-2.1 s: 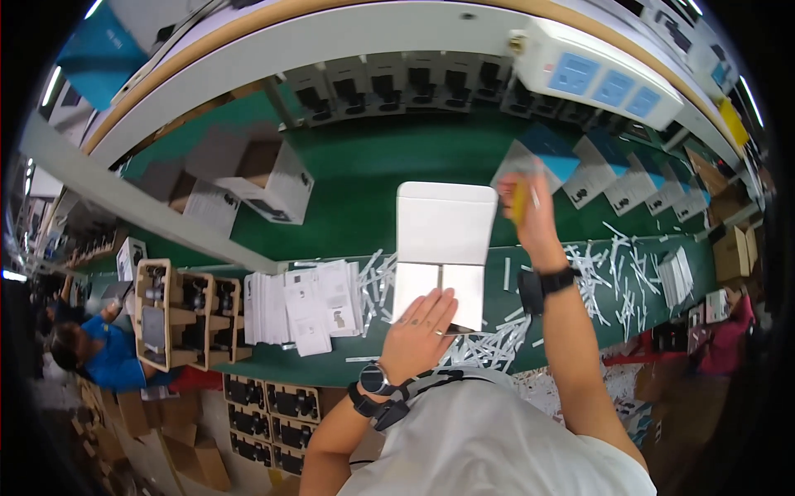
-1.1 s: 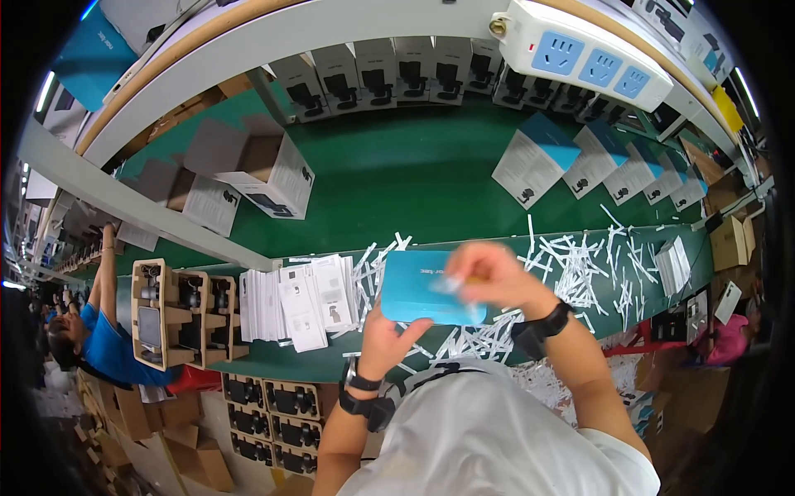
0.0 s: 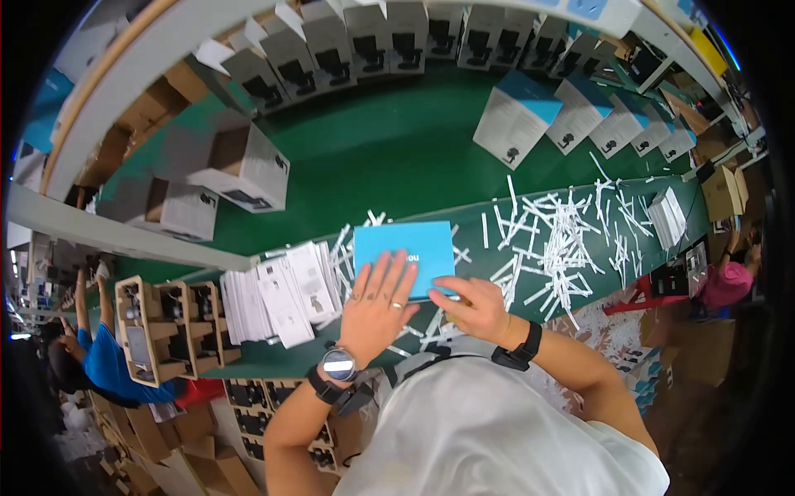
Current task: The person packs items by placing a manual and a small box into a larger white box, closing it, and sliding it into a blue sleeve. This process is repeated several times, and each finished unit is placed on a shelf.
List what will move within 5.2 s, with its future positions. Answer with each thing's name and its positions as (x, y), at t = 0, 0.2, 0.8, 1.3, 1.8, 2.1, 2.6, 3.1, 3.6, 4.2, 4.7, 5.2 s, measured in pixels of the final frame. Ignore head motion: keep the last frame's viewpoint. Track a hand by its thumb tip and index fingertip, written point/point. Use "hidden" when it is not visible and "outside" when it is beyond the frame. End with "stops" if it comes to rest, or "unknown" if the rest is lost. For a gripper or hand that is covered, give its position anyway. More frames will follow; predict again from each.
white product box with blue lid: (404, 260) (410, 252) (441, 230) (513, 79) (494, 98) stops
white product box with blue lid: (247, 169) (247, 169) (247, 169) (266, 177) (421, 225) (454, 239) (428, 240) (428, 240) (428, 245) (427, 245) (434, 243) (428, 246)
small yellow tool: (452, 316) (452, 307) (450, 267) (457, 275) (465, 282) (499, 286) (507, 290) (513, 281) (520, 268) (496, 239) (495, 200) (493, 162)
white paper manual: (286, 306) (286, 306) (286, 306) (286, 306) (286, 306) (286, 306) (286, 308) (360, 259) hidden hidden hidden hidden
left hand: (408, 303)/(406, 265) (413, 296)/(412, 263) (390, 306)/(379, 239) (263, 177)/(245, 155) (404, 274)/(410, 264) (366, 293)/(358, 293) (274, 299)/(273, 301) (379, 272)/(376, 252) (387, 276)/(363, 244) (442, 296)/(446, 261) (445, 295)/(443, 273) (448, 302)/(447, 260)
right hand: (444, 302)/(434, 289) (439, 305)/(434, 284) (429, 296)/(416, 249) (464, 115)/(485, 95) (448, 273)/(473, 230) (475, 279)/(482, 260) (490, 293)/(489, 278) (490, 297)/(487, 291) (493, 272)/(488, 245) (483, 235)/(489, 229) (388, 238)/(401, 230) (499, 120)/(476, 140)

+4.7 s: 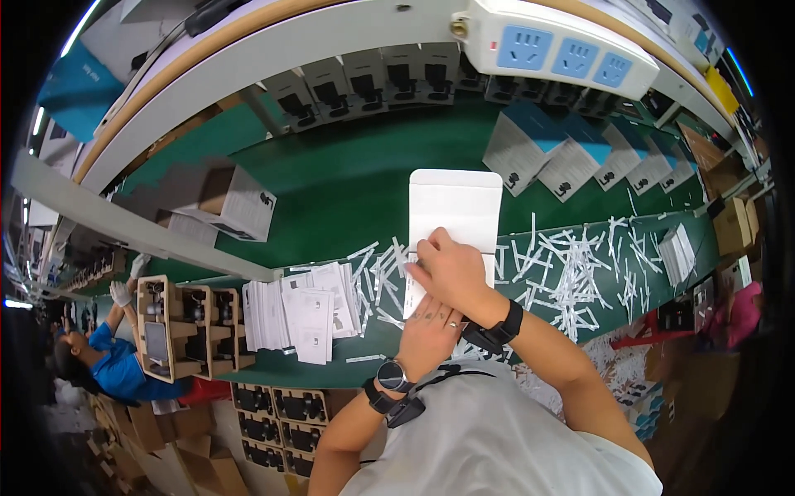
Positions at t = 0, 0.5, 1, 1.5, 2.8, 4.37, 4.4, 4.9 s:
white product box with blue lid: (452, 275) (446, 278) (440, 292) (436, 292) (444, 287) (514, 159) stops
white product box with blue lid: (236, 201) (236, 201) (236, 201) (236, 201) (236, 201) (296, 199) (303, 199) (462, 276)
small yellow tool: (512, 238) (512, 202) (453, 297) (459, 299) hidden hidden hidden hidden
left hand: (459, 324)/(459, 304) (461, 331)/(464, 293) (445, 326)/(438, 301) (442, 327)/(435, 301) (425, 332)/(432, 295) (288, 214)/(285, 205) (300, 222)/(299, 212) (360, 303)/(346, 293)
right hand: (411, 268)/(423, 262) (521, 162)/(498, 181) (444, 303)/(446, 296) (445, 305)/(450, 297) (478, 328)/(476, 307) (546, 190)/(562, 170) (539, 207)/(554, 185) (504, 294)/(508, 270)

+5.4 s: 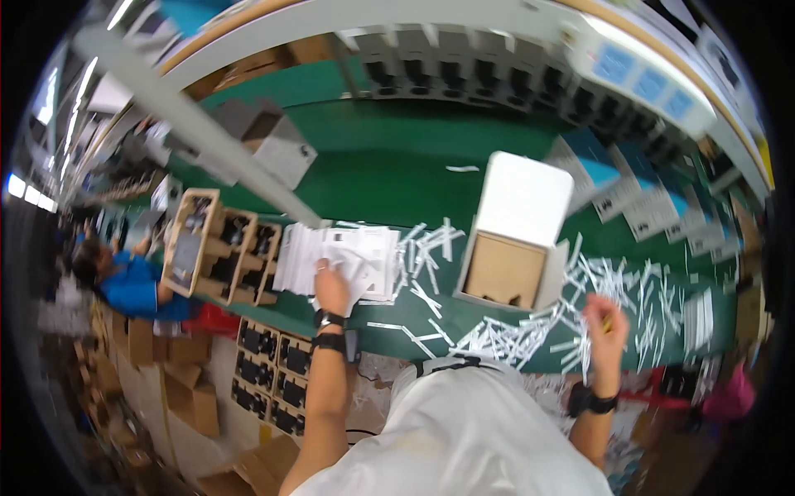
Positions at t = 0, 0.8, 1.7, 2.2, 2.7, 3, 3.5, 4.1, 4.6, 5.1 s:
white product box with blue lid: (507, 265) (507, 265) (507, 265) (507, 265) (495, 258) (496, 258) (492, 258) (498, 264) (492, 269) (491, 270)
small yellow tool: (606, 325) (637, 458) (619, 441) (580, 332) (548, 272) (550, 270) (560, 257) (569, 244) (496, 277) (517, 300)
white paper manual: (349, 269) (458, 278) hidden hidden hidden hidden hidden hidden hidden hidden
left hand: (336, 274)/(328, 268) (471, 285)/(437, 213) (461, 277)/(464, 238) (468, 288)/(459, 245) (488, 306)/(505, 273) (489, 307)/(507, 273) (489, 308)/(497, 286) (494, 314)/(509, 279) (482, 310)/(484, 290) (478, 306)/(479, 274)

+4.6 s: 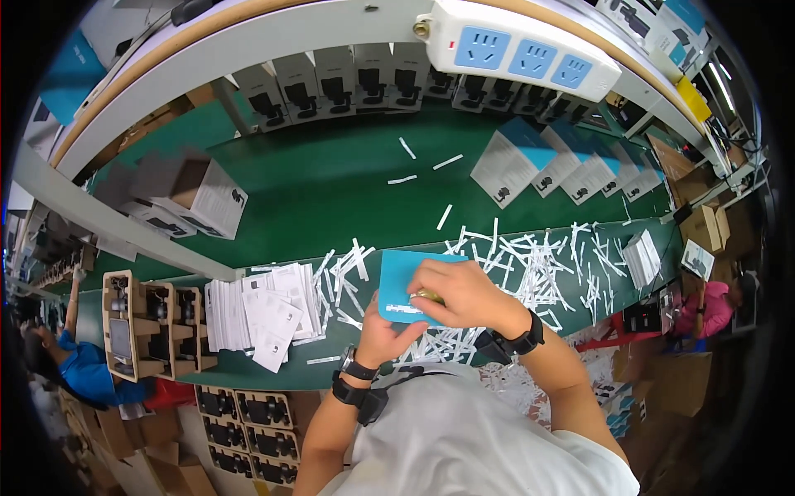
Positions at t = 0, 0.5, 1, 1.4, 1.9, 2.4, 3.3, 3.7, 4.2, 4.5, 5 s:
white product box with blue lid: (422, 286) (420, 286) (429, 280) (429, 279) (444, 270) (495, 153) (475, 149) stops
white product box with blue lid: (209, 196) (209, 196) (209, 196) (209, 196) (209, 196) (209, 196) (431, 280) (430, 282) (420, 282) stops
small yellow tool: (429, 295) (456, 310) (478, 322) (463, 340) (464, 302) (478, 310) (497, 323) (478, 317) (474, 330) (471, 338) (475, 313)
white paper manual: (275, 334) (275, 334) (275, 334) (275, 334) (275, 334) (275, 334) (275, 334) (274, 341) (316, 341) (374, 269) hidden
left hand: (423, 327)/(419, 308) (418, 324)/(410, 294) (410, 322)/(409, 299) (419, 333)/(433, 304) (415, 324)/(418, 264) (207, 206)/(190, 192) (425, 334)/(429, 321) (297, 329)/(277, 313) (284, 354)/(261, 332) (372, 290)/(368, 268) (423, 322)/(424, 284)
right hand: (420, 303)/(419, 293) (459, 295)/(449, 287) (454, 323)/(461, 299) (455, 329)/(452, 312) (438, 326)/(439, 274) (428, 171)/(450, 143) (478, 321)/(485, 291) (453, 316)/(461, 294) (460, 330)/(453, 325) (458, 339)/(452, 336) (458, 309)/(450, 288)

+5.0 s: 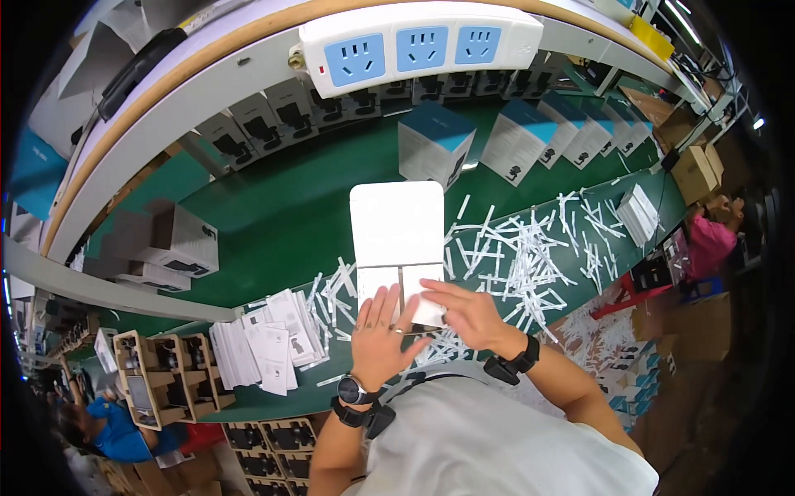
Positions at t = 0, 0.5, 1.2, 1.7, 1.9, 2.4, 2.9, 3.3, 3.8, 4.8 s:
white product box with blue lid: (401, 291) (404, 291) (400, 285) (406, 304) (401, 309) (402, 307) (403, 300) (405, 301) (405, 292) (445, 145)
small yellow tool: (469, 311) (463, 278) (377, 290) (400, 300) (410, 304) (480, 272) (460, 337) (457, 332) (453, 326) hidden
left hand: (413, 331)/(405, 294) (424, 334)/(419, 297) (425, 337)/(419, 313) (428, 346)/(420, 310) (410, 338)/(405, 318) (400, 335)/(380, 304) (395, 340)/(389, 317) (389, 347)/(388, 317) (399, 337)/(402, 313) (406, 182)/(394, 149)
right hand: (443, 314)/(432, 293) (449, 276)/(456, 274) (365, 286)/(373, 281) (411, 273)/(411, 276) (393, 318)/(404, 304) (474, 237)/(463, 272) (438, 341)/(437, 315) (441, 338)/(436, 320) (428, 337)/(427, 303) (480, 267)/(472, 259)

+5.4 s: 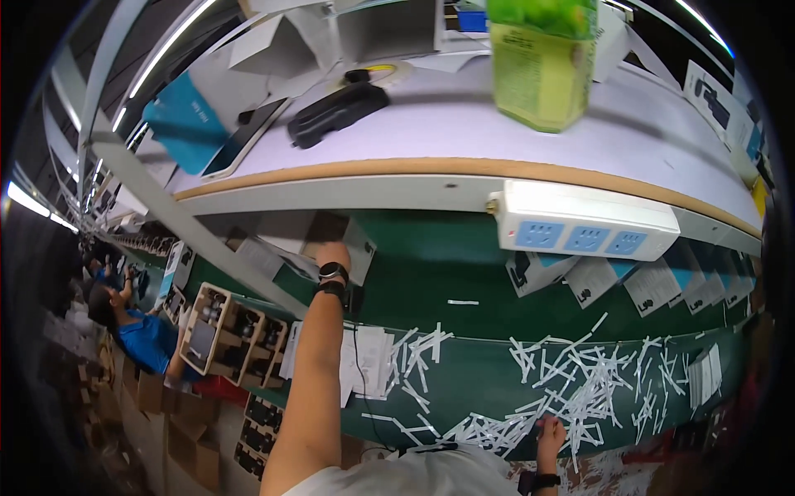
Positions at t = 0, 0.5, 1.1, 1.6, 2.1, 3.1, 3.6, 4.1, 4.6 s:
white product box with blue lid: (340, 246) (488, 364) (464, 366) (464, 366) (464, 366) (463, 365) (466, 363) (467, 367) (460, 374)
small yellow tool: hidden hidden hidden hidden (523, 412) (517, 374) (525, 348) (531, 320) (457, 386)
white paper manual: (338, 374) (338, 374) (333, 372) (389, 375) hidden hidden hidden hidden hidden
left hand: (337, 244)/(335, 245) (467, 402)/(475, 387) (360, 359)/(344, 351) (376, 394)/(374, 377) (421, 367)/(437, 346) (466, 405)/(474, 375) (466, 408)/(466, 389) (468, 414)/(475, 378) (448, 404)/(446, 387)
right hand: (546, 414)/(540, 414) (515, 390)/(525, 378) (519, 418)/(527, 402) (509, 428)/(510, 418) (507, 408)/(510, 397) (506, 367)/(514, 367) (432, 354)/(444, 346) (539, 280)/(509, 292) (447, 391)/(455, 383)

